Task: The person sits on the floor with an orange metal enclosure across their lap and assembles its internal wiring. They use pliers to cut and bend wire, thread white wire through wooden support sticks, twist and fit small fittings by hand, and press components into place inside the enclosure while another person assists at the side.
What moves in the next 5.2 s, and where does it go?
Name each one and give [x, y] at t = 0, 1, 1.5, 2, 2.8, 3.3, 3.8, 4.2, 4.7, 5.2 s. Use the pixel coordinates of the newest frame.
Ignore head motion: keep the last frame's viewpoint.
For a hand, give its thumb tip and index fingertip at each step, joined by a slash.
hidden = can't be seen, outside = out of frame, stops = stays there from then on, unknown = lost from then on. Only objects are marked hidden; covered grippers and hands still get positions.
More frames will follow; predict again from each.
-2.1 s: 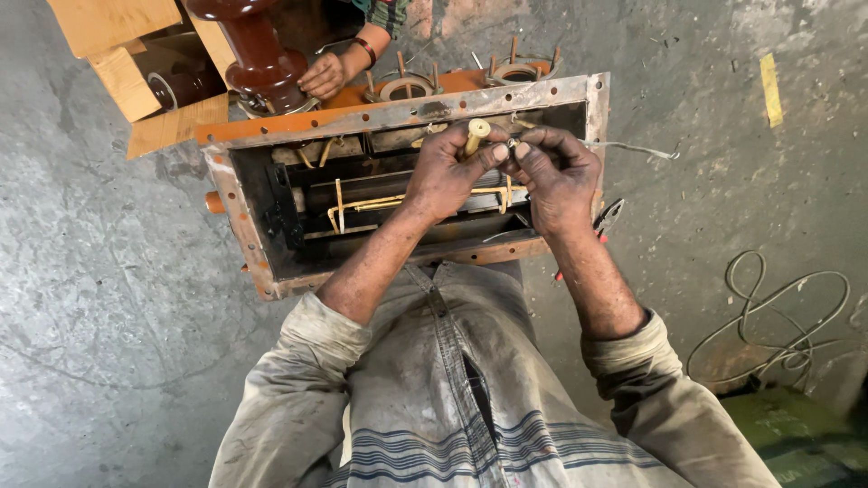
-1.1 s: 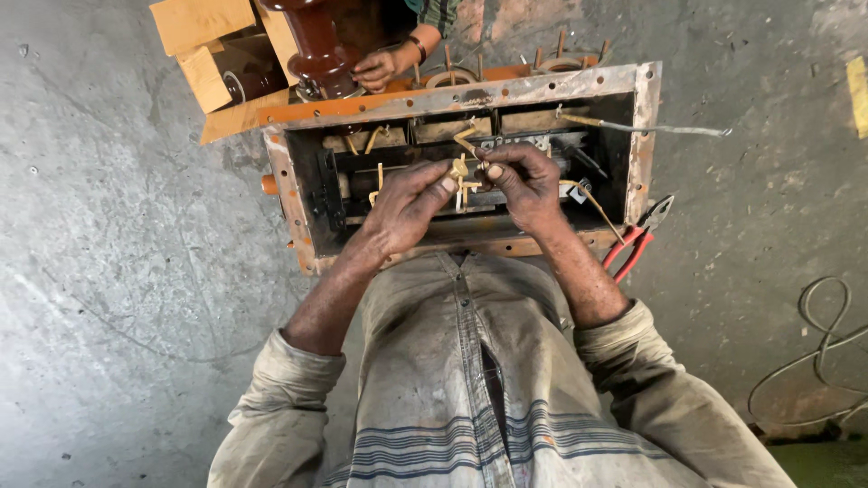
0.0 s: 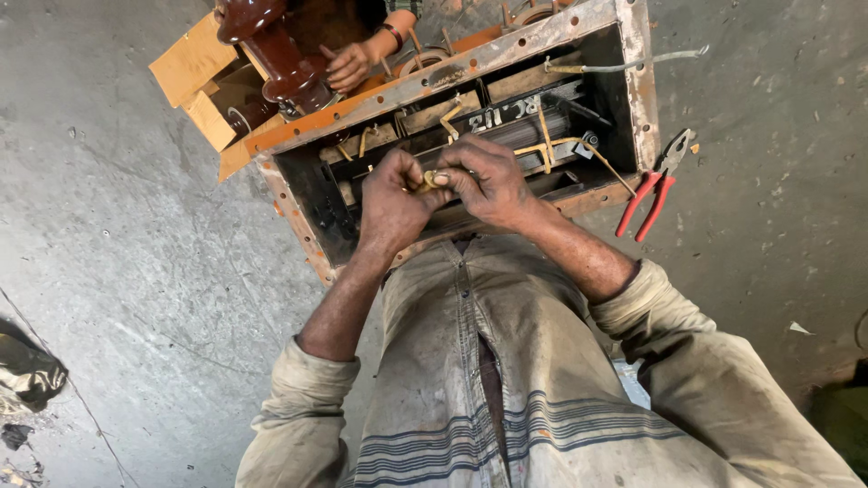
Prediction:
brass threaded terminal rod: [429, 182] [419, 221] [440, 215] [442, 207] [446, 184] [442, 203] [437, 223] [454, 208] [478, 226] [475, 226]
red-handled pliers: [658, 182] [658, 182] [658, 182] [658, 182] [658, 182] [658, 182] [657, 182] [683, 205] [528, 237] [520, 238]
white lead wire with yellow sleeve: [452, 129] [450, 122] [440, 128] [436, 129] [437, 131] [442, 133] [482, 160] [484, 155] [495, 153] [493, 151]
left hand: [445, 186]/[422, 178] [431, 203]/[441, 196] [450, 196]/[455, 193] [455, 195]/[450, 182] [455, 193]/[440, 190] [434, 181]/[432, 180] [457, 230]/[449, 232] [483, 239]/[451, 232] [491, 226]/[482, 217] [497, 227]/[491, 217]
right hand: [438, 176]/[443, 163] [433, 168]/[445, 164] [436, 164]/[451, 158] [434, 161]/[452, 156] [443, 168]/[459, 163] [435, 155]/[448, 153] [638, 213]/[676, 198] [644, 242]/[649, 225] [538, 264]/[547, 252] [550, 266]/[549, 249]

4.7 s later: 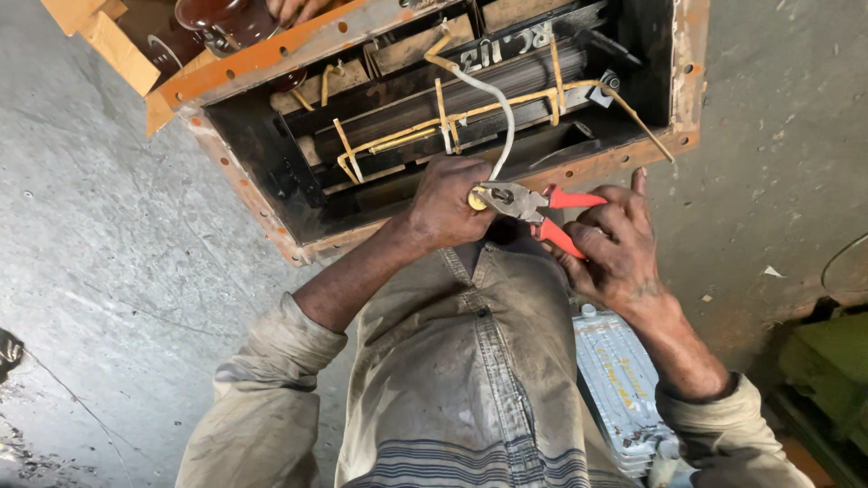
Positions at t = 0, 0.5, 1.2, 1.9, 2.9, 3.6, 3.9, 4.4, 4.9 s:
brass threaded terminal rod: [477, 201] [475, 202] [470, 216] [484, 185] hidden [430, 170] [518, 219] [556, 175] [543, 202]
red-handled pliers: [540, 213] [530, 215] [521, 201] [530, 162] [488, 170] [694, 176] [684, 124] [675, 134] [675, 134]
white lead wire with yellow sleeve: [502, 103] [500, 102] [484, 111] [475, 91] [479, 105] [451, 93] [508, 119] [533, 71] [482, 79]
left hand: [493, 199]/[484, 190] [503, 204]/[496, 191] [491, 225]/[487, 205] [491, 221]/[487, 198] [479, 147]/[452, 126] [470, 171]/[446, 183] [544, 224]/[530, 201] [589, 214]/[559, 111] [540, 229]/[542, 170]
right hand: [551, 247]/[564, 233] [566, 250]/[568, 231] [587, 210]/[560, 143] [595, 162]/[565, 105] [499, 212]/[518, 167] [641, 188]/[719, 178] [634, 134]/[712, 118] [566, 186]/[574, 141] [543, 208]/[522, 214]

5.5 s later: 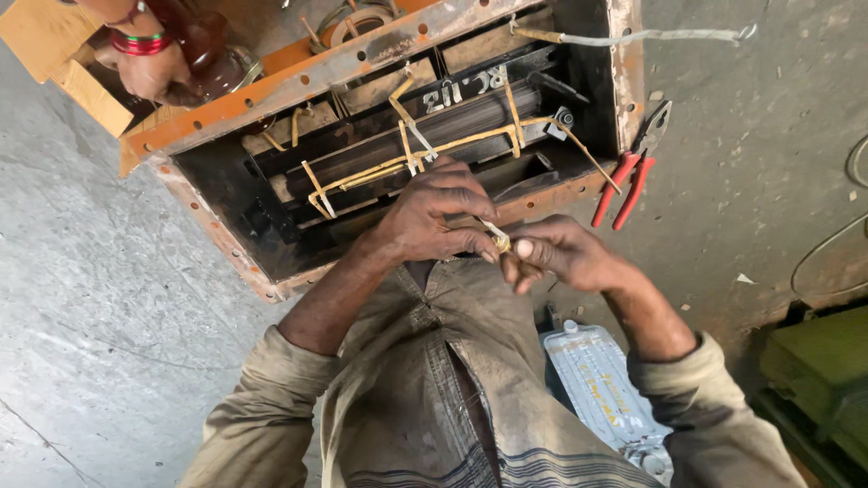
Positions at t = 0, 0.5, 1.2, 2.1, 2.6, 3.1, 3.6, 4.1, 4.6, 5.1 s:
brass threaded terminal rod: [505, 245] [496, 228] [506, 237] [497, 226] [494, 222] [495, 219] [485, 211] [486, 206] [476, 196] [463, 186]
white lead wire with yellow sleeve: [423, 142] [424, 133] [431, 127] [459, 191] [453, 183] [451, 181] [440, 175] [437, 168] [430, 155] [424, 154]
left hand: [487, 258]/[492, 217] [474, 258]/[487, 199] [475, 247]/[485, 195] [462, 244]/[484, 178] [463, 219]/[472, 167] [455, 210]/[458, 169] [448, 206]/[461, 161] [447, 190]/[453, 155] [440, 176]/[446, 142] [436, 178]/[444, 137]
right hand: [517, 249]/[497, 259] [493, 242]/[490, 216] [493, 226]/[482, 245] [493, 202]/[470, 230] [484, 202]/[467, 231] [474, 208]/[461, 225] [468, 197]/[451, 220] [464, 188]/[449, 213] [451, 180]/[434, 194] [451, 170]/[443, 194]

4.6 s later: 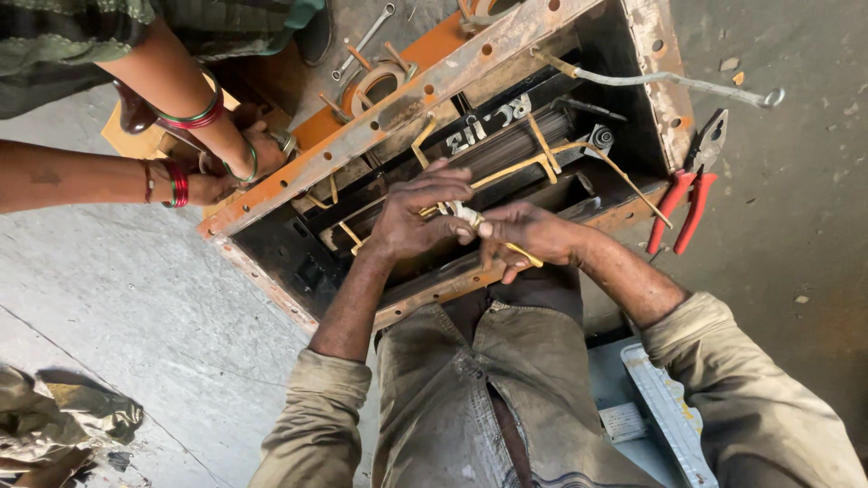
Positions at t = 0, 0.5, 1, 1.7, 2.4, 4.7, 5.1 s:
brass threaded terminal rod: [507, 243] [494, 232] [498, 229] [473, 217] [308, 131] hidden hidden
white lead wire with yellow sleeve: [454, 209] [449, 206] [451, 200] [413, 147] [392, 164] hidden [407, 155]
left hand: [466, 229]/[467, 196] [463, 231]/[466, 190] [454, 220]/[457, 183] [473, 182]/[464, 171] [345, 110]/[365, 124] unknown
right hand: [478, 231]/[464, 243] [478, 219]/[475, 240] [471, 211]/[462, 213] [486, 243]/[473, 179] [461, 182]/[458, 149] unknown

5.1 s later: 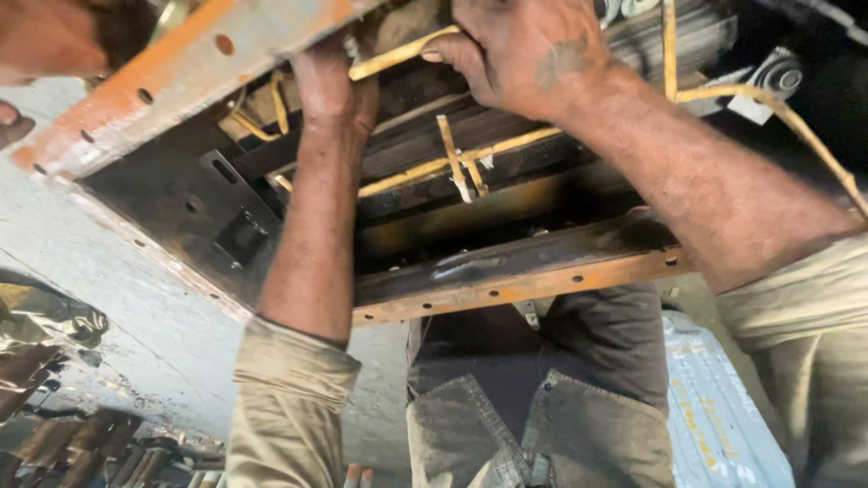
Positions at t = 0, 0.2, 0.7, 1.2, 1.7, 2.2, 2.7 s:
white lead wire with yellow sleeve: [400, 54] [390, 32] outside outside outside outside outside
right hand: [433, 53]/[469, 25] [438, 36]/[471, 9] [432, 21]/outside [451, 23]/outside [460, 13]/outside [449, 2]/outside [450, 47]/[442, 24]

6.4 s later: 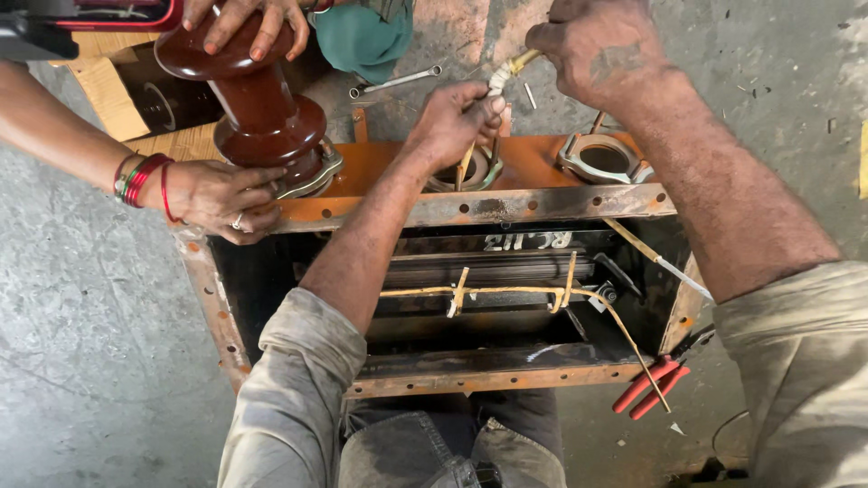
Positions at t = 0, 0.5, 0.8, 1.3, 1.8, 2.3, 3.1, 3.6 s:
brass threaded terminal rod: [526, 58] [479, 18] [469, 33] hidden hidden hidden [462, 64] [462, 64]
red-handled pliers: [660, 375] [660, 375] [660, 375] [660, 375] [660, 375] [670, 359] [689, 371] outside
white lead wire with yellow sleeve: [481, 119] [445, 104] [444, 116] [453, 144] stops
left hand: [518, 88]/[517, 99] [471, 54]/[471, 67] [471, 68]/[464, 76] [481, 105]/[460, 90] [462, 305]/[450, 296] [587, 429]/[577, 399] [670, 308]/[647, 293] [641, 329]/[625, 308]

